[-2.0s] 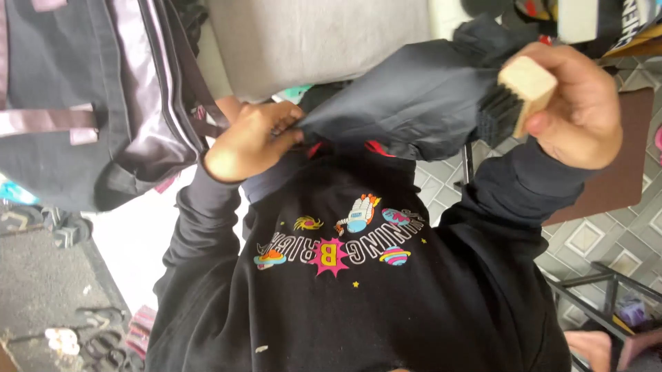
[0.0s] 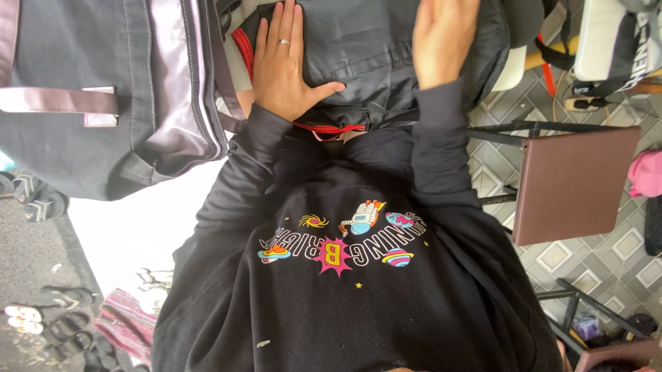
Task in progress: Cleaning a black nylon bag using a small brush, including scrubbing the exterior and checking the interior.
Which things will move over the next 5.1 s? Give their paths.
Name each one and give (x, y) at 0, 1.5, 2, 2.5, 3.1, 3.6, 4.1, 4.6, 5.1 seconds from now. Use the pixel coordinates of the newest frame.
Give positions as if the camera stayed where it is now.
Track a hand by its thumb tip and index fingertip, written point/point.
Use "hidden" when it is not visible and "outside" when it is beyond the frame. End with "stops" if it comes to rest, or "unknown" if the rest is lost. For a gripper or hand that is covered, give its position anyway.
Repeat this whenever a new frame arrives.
black nylon bag with red zipper: (367, 57) (364, 63) (389, 56) (379, 54) (383, 49) (363, 68) (375, 58) (372, 59) (353, 59)
small wooden brush: hidden (440, 14) (315, 3) (283, 1) (295, 9) (379, 50) (482, 23) (427, 35) (366, 45)
left hand: (349, 86)/(297, 10) (283, 42)/(274, 15) (266, 38)/(263, 5) (252, 42)/outside (253, 43)/(265, 6) (300, 55)/(265, 4) (328, 80)/outside (327, 83)/(263, 1) (327, 81)/outside
right hand: outside (423, 22)/outside (322, 15)/outside (293, 9)/outside (304, 15)/(289, 9) (377, 57)/(372, 34) (467, 10)/outside (428, 42)/(440, 21) (368, 53)/(375, 28)

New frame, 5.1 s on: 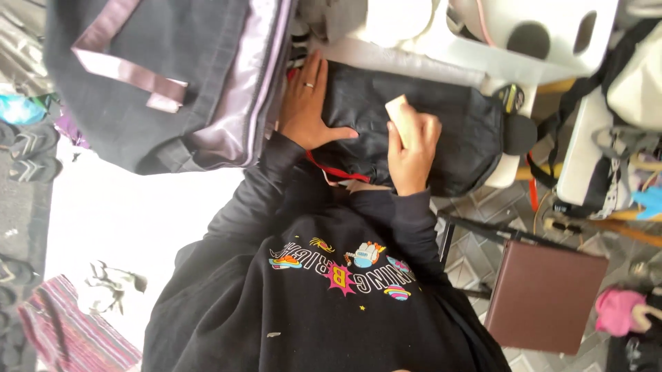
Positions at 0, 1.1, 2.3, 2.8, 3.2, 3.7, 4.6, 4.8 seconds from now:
black nylon bag with red zipper: (385, 124) (375, 133) (380, 140) (383, 141) (378, 134) (388, 127) (383, 119) (391, 122)
small wooden brush: (401, 117) (380, 114) (375, 104) (380, 108) (380, 111) (393, 114) (401, 92) (462, 92)
left hand: (358, 135)/(325, 59) (347, 106)/(328, 58) (336, 97)/(329, 60) (348, 87)/(352, 59) (355, 92)/(356, 62) (354, 91)/(357, 62) (356, 95)/(354, 61) (352, 90)/(351, 59)
right hand: (401, 123)/(412, 106) (375, 120)/(383, 99) (368, 112)/(374, 92) (373, 110)/(381, 92) (376, 111)/(386, 95) (388, 122)/(389, 112) (401, 100)/(404, 86) (457, 94)/(461, 102)

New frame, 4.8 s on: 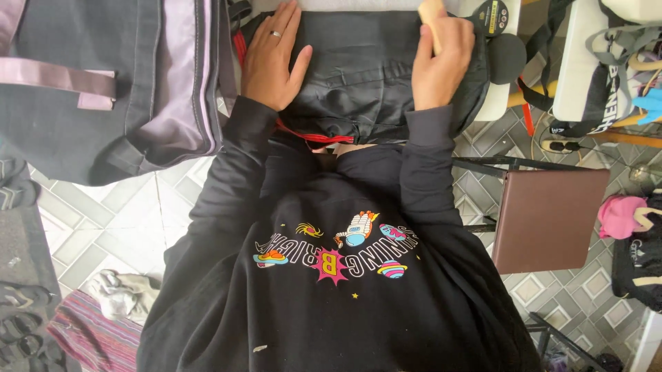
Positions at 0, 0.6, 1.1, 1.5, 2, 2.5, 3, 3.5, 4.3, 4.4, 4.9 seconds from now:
black nylon bag with red zipper: (360, 74) (356, 76) (369, 83) (370, 84) (366, 83) (360, 87) (360, 92) (351, 94) (350, 96) (353, 87) (348, 91)
small wooden brush: (433, 23) (379, 40) (450, 83) (409, 67) (416, 77) (432, 70) (346, 88) (391, 91) (398, 103) (356, 114) (401, 99)
left hand: (308, 46)/(299, 7) (287, 33)/(294, 6) (285, 39)/(303, 22) (342, 83)/(332, 46) (338, 74)/(329, 32) (303, 119)/(260, 111) (276, 95)/(272, 121) (258, 78)/(270, 62) (251, 71)/(249, 62) stops
right hand: (427, 27)/(434, 34) (377, 49)/(383, 49) (440, 84)/(459, 71) (407, 75)/(418, 55) (414, 84)/(423, 72) (426, 72)/(433, 69) (344, 99)/(350, 85) (383, 98)/(394, 89) (384, 109)/(394, 102) (354, 120)/(362, 113) (400, 106)/(410, 100)

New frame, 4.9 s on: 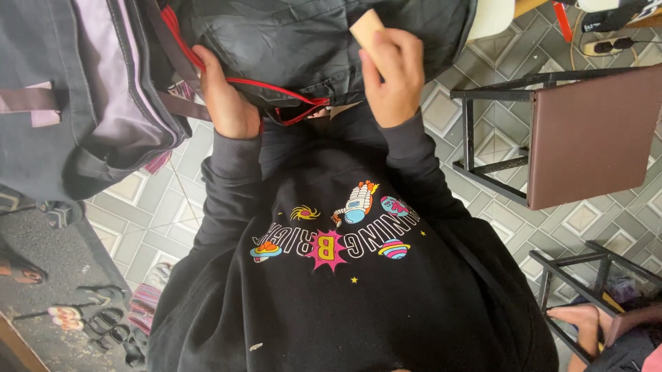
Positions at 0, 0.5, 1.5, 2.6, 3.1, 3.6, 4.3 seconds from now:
black nylon bag with red zipper: (316, 43) (322, 44) (325, 44) (326, 34) (333, 33) (335, 37) (342, 53)
small wooden brush: (372, 38) (474, 30) (490, 19) hidden hidden hidden hidden
left hand: (192, 49)/(197, 40) (221, 51)/(221, 69) (236, 62)/(228, 39) (242, 91)/(263, 28) (245, 96)/(262, 30) (243, 93)/(263, 29) (260, 65)/(272, 49)
right hand: (374, 46)/(381, 37) (469, 32)/(495, 11) (485, 17)/outside unknown

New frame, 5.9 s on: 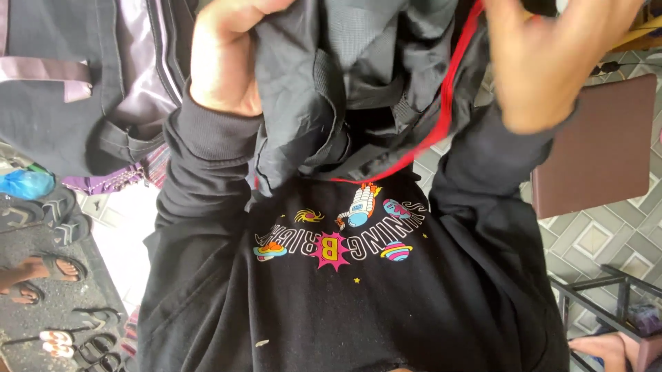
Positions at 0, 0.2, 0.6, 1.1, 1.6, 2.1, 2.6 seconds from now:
black nylon bag with red zipper: (362, 83) (358, 79) (354, 88) (353, 99) (420, 78) (394, 96) (329, 108)
left hand: (285, 3)/outside outside (311, 31)/(321, 5) (259, 17)/outside (336, 136)/(270, 41) (233, 99)/(231, 102) (256, 76)/(255, 64)
right hand: outside (432, 97)/(418, 98) (351, 93)/(380, 58) (407, 115)/(423, 101) (597, 15)/outside (530, 33)/(536, 14) (399, 119)/(447, 28)

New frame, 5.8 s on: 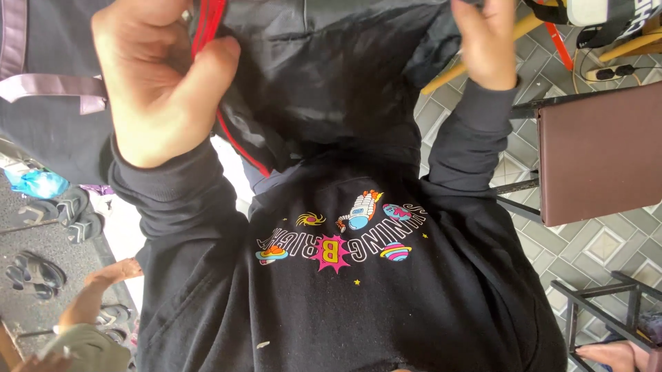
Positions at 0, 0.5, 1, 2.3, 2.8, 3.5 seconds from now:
black nylon bag with red zipper: (326, 72) (385, 74) (389, 92) (344, 69) (328, 56) (313, 44)
left hand: (223, 39)/(211, 52) (369, 106)/(390, 2) (344, 131)/(331, 116) outside/(73, 2) (397, 109)/(407, 69) (445, 72)/(475, 37)

